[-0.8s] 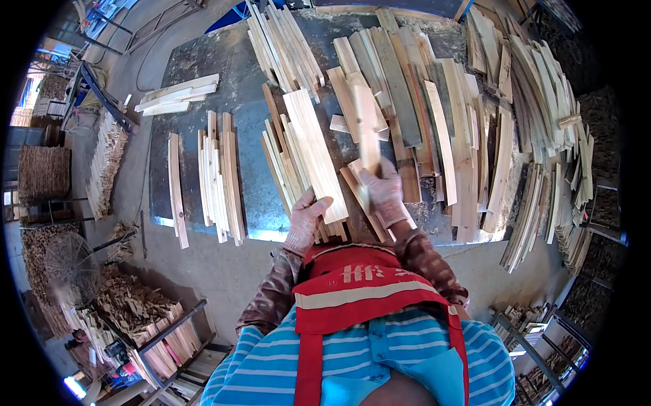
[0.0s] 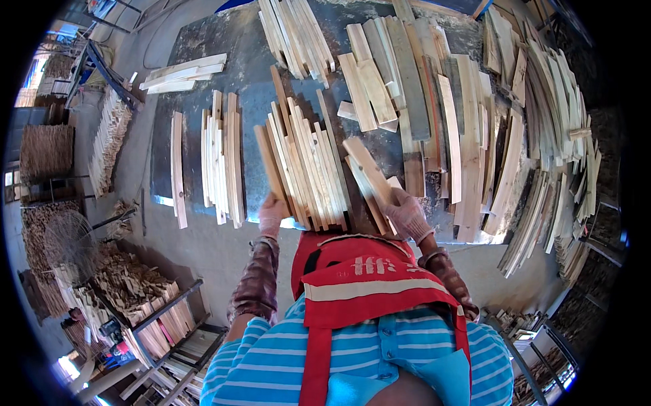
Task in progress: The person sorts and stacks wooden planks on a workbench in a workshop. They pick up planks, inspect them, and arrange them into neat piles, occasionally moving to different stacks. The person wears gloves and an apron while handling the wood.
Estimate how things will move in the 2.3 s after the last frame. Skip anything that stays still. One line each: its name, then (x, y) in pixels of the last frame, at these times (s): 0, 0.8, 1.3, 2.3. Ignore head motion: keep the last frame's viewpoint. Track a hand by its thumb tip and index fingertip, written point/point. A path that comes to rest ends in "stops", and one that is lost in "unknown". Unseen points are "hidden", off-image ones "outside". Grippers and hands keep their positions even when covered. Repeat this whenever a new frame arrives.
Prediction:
wide pale wooden plank: (271, 165) (294, 170) stops
short tan wooden plank: (370, 175) (375, 181) (362, 187) hidden
bundle of planks on edge: (308, 165) (327, 167) (322, 169) (320, 159)
small bunch of short planks: (370, 198) (370, 198) (370, 198) (427, 179)
left hand: (280, 201)/(276, 192) (312, 194)/(311, 189) (307, 186)/(297, 187) (366, 185)/(358, 167)
right hand: (382, 208)/(389, 193) (383, 210)/(382, 206) (363, 219)/(364, 215) (382, 211)/(405, 190)

